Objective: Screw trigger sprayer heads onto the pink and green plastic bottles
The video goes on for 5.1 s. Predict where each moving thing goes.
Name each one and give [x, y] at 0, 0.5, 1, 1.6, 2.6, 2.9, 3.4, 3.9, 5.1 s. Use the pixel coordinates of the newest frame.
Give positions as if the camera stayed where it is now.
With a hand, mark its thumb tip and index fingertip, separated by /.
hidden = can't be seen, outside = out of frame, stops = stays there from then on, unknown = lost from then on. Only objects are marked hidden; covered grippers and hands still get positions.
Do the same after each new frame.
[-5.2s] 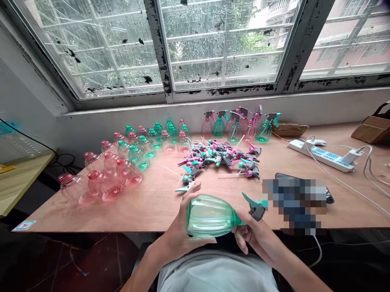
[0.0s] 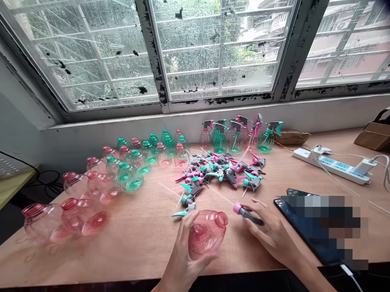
pink plastic bottle: [207, 233] [203, 230] [207, 232] [218, 243] [218, 242] [216, 243] [216, 243] [217, 244] [215, 241]
pink and grey trigger sprayer head: [249, 214] [290, 229] [275, 232] [258, 235] [261, 242] stops
left hand: [215, 252]/[199, 213] [207, 242]/[194, 211] [208, 246]/[195, 214] [203, 257]/[197, 214] [207, 261]/[196, 213] [210, 274]/[195, 213] [208, 277]/[196, 215] [210, 275]/[195, 213] [204, 269]/[195, 215]
right hand: [246, 218]/[241, 210] [296, 221]/[287, 216] unknown

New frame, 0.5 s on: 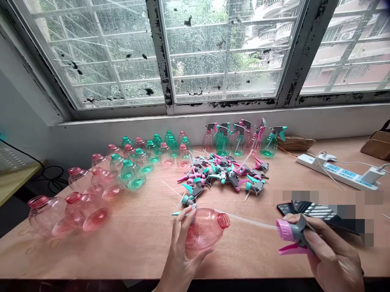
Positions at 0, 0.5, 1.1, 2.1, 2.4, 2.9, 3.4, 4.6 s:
pink plastic bottle: [204, 230] [208, 232] [218, 244] [219, 243] [217, 245] [217, 244] [218, 245] [216, 242]
pink and grey trigger sprayer head: [294, 234] [278, 236] [260, 238] [264, 245] stops
left hand: [208, 242]/[196, 210] [209, 247]/[196, 213] [204, 258]/[198, 214] [207, 262]/[197, 213] [210, 275]/[197, 213] [209, 278]/[197, 214] [210, 275]/[197, 213] [204, 269]/[196, 215]

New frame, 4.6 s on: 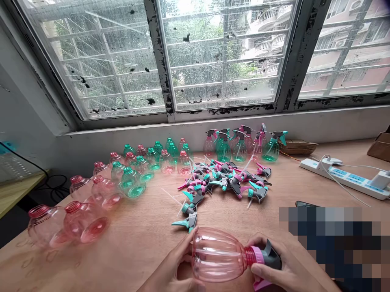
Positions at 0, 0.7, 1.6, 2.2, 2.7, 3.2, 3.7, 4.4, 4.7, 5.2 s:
left hand: [205, 287]/[197, 225] outside/[195, 224] outside/[198, 228] outside/[197, 228] outside/[197, 231] [199, 282]/[197, 227] outside/[200, 232] [202, 287]/[199, 229] outside/[200, 233] [201, 291]/[197, 229]

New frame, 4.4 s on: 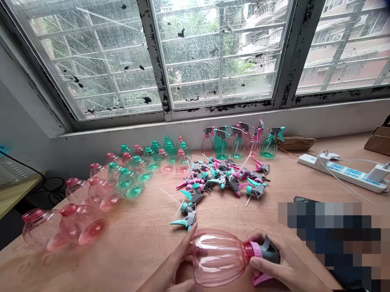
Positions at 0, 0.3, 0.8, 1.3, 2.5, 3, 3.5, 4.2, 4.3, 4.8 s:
left hand: [201, 285]/[197, 227] outside/[199, 232] [200, 291]/[196, 228] [200, 282]/[194, 224] [202, 287]/[196, 226] [201, 280]/[195, 224] outside/[197, 228] [200, 283]/[193, 225] [201, 287]/[194, 226] [202, 283]/[195, 225]

